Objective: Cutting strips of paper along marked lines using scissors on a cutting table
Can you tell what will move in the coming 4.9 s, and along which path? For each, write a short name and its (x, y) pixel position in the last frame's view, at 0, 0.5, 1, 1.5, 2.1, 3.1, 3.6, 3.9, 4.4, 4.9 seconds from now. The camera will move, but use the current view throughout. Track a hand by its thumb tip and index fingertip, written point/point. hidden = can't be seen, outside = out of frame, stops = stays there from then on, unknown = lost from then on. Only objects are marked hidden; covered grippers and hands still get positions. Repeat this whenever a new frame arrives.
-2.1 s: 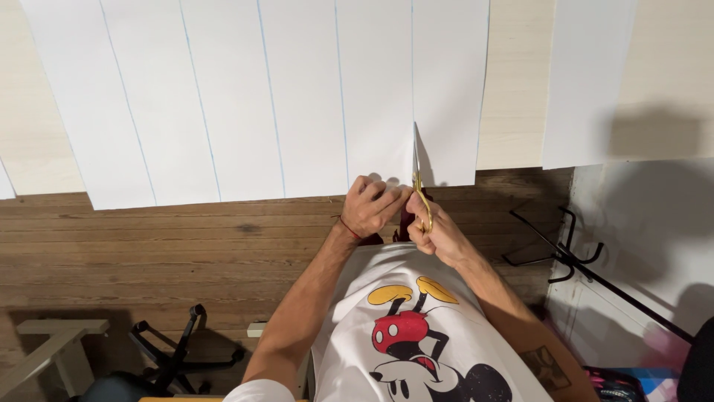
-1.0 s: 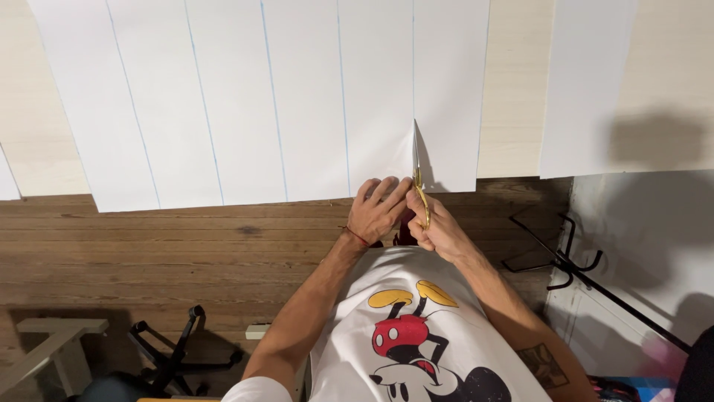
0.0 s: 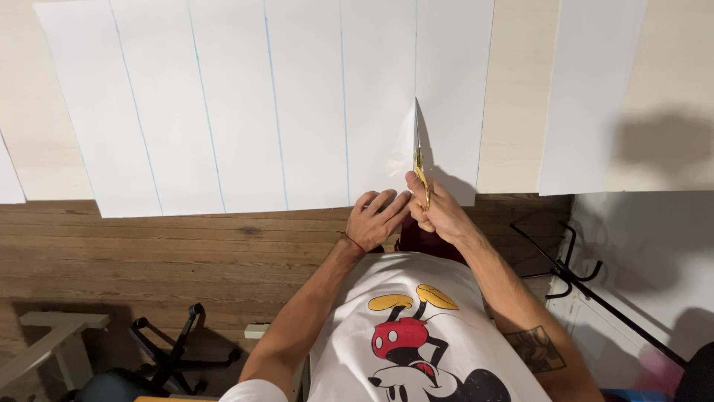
gold-handled scissors: (418, 156) (418, 139) (418, 119) (419, 94) (421, 66) (509, 133) (611, 157) (646, 156) (652, 169) (486, 201)
white paper sheet with blue lines: (277, 103) (276, 102) (278, 103) (277, 100) (279, 100) (252, 102) (250, 108) (250, 108) (250, 108) (244, 111)
white paper strip: hidden hidden hidden hidden hidden (456, 101) (485, 155) (540, 99) (582, 86) (582, 86)
left hand: (406, 210)/(415, 200) (407, 211)/(415, 200) (406, 208)/(417, 197) (407, 208)/(418, 195) (409, 206)/(419, 194) (436, 204)/(435, 198) (463, 138)/(444, 129) (514, 55)/(491, 12) (517, 102)/(518, 68) (333, 206)/(337, 195)
right hand: (410, 170)/(407, 202) (410, 155)/(408, 175) (410, 134)/(410, 158) (411, 106)/(413, 133) (410, 76)/(415, 106) (468, 156)/(496, 157) (556, 195)/(581, 182) (598, 181)/(620, 174) (620, 174)/(624, 177) (480, 243)/(468, 247)

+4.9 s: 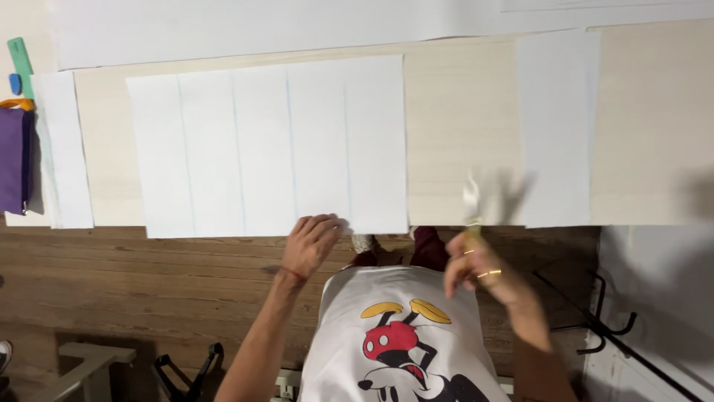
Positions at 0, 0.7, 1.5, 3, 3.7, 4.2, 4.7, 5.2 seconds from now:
gold-handled scissors: (473, 227) (385, 263) (383, 244) (385, 243) (384, 245) (382, 244) stops
white paper sheet with blue lines: (268, 151) (263, 153) (261, 150) (252, 147) (254, 149) (257, 151) (260, 150) (264, 153)
left hand: (341, 235)/(344, 225) (360, 218)/(356, 213) (358, 217)/(358, 215) (356, 222)/(360, 216) (355, 225)/(361, 217) (353, 230)/(361, 220) (357, 233)/(364, 224) (357, 239)/(364, 230)
right hand: (469, 266)/(460, 271) (378, 283)/(383, 297) (377, 262)/(371, 287) (379, 259)/(380, 273) (380, 262)/(374, 273) (375, 261)/(371, 276) (373, 259)/(368, 274) (372, 253)/(367, 265)

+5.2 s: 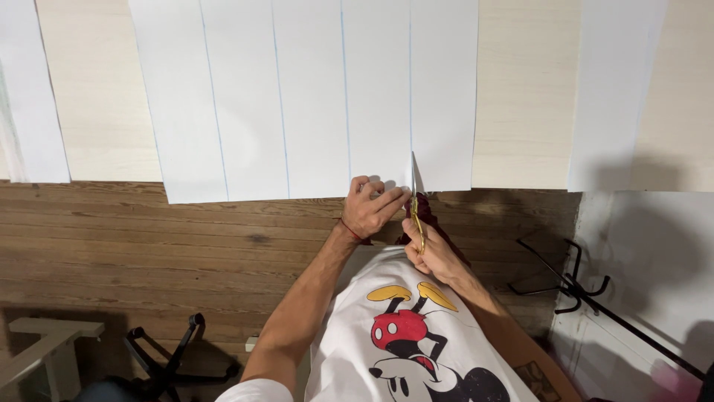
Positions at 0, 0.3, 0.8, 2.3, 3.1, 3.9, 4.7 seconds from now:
gold-handled scissors: (414, 203) (413, 202) (412, 196) (411, 185) (413, 164) (414, 139) (412, 114)
right hand: (409, 217)/(397, 231) (407, 215)/(394, 226) (408, 208)/(396, 225) (406, 192)/(400, 214) (406, 170)/(397, 202) (406, 145)/(402, 168) (403, 121)/(400, 146)

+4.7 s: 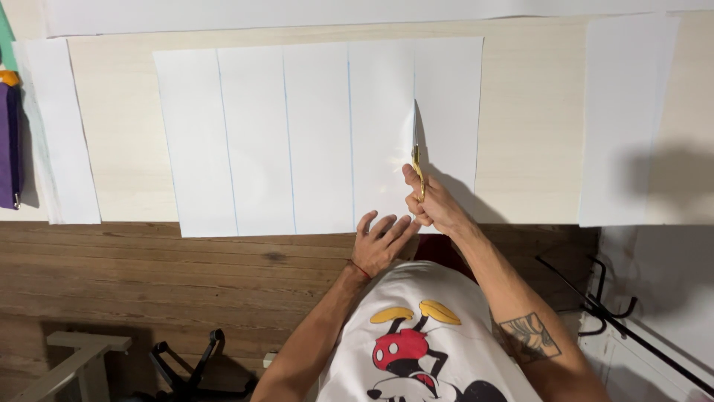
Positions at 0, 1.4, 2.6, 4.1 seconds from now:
gold-handled scissors: (416, 154) (416, 114) (424, 82) (665, 188)
white paper sheet with blue lines: (321, 141) (320, 140) (323, 140) (285, 144)
white paper strip: hidden hidden (451, 135) (623, 121)
left hand: (409, 235)/(421, 223) (409, 232)/(419, 222) (414, 232)/(421, 220) (604, 98)/(605, 52)
right hand: (407, 162)/(406, 184) (407, 120)/(407, 144) (419, 85)/(417, 117) (627, 209)/(651, 207)

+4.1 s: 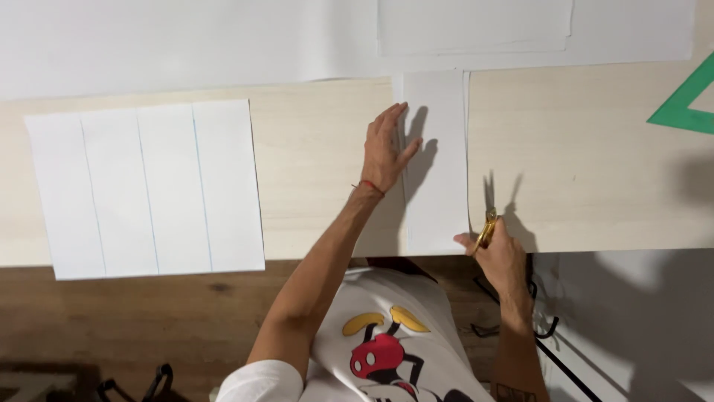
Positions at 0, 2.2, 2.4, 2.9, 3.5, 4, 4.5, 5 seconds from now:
gold-handled scissors: (490, 219) hidden (129, 388) (234, 308) (236, 286) (242, 285) stops
white paper sheet with blue lines: (148, 191) (148, 191) (148, 191) (147, 177) (139, 179) (137, 181) (134, 184) (139, 187)
white paper strip: (435, 162) (395, 182) stops
left hand: (419, 143)/(405, 105) (201, 297)/(192, 291) (199, 291)/(192, 283) (195, 262)/(199, 259) (194, 265)/(200, 262) (190, 270)/(201, 264) (187, 271)/(198, 268) (191, 279)/(203, 273)

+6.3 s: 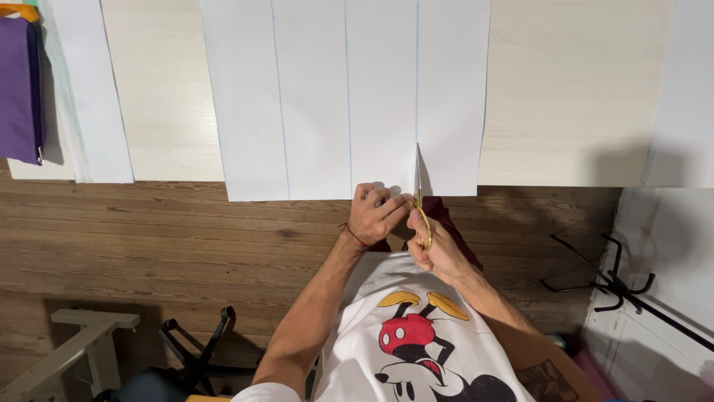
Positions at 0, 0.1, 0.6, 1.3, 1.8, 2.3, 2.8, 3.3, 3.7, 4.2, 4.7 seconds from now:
gold-handled scissors: (419, 198) (418, 193) (417, 187) (418, 171) (418, 162) (420, 154) (420, 140) (420, 125) (420, 111) (421, 90) (421, 76)
left hand: (407, 207)/(408, 205) (406, 207)/(408, 205) (407, 206)/(406, 205) (408, 206)/(405, 209) (409, 207)/(405, 207) (416, 204)/(415, 185) (414, 202)/(416, 187) (412, 203)/(416, 186) (412, 201)/(418, 183) stops
right hand: (419, 211)/(405, 228) (419, 208)/(405, 224) (416, 198)/(405, 215) (417, 179)/(408, 206) (415, 171)/(407, 197) (411, 160)/(414, 200) (410, 148)/(408, 180) (411, 134)/(409, 159) (413, 119)/(408, 144) (414, 98)/(411, 125) (413, 82)/(412, 110)

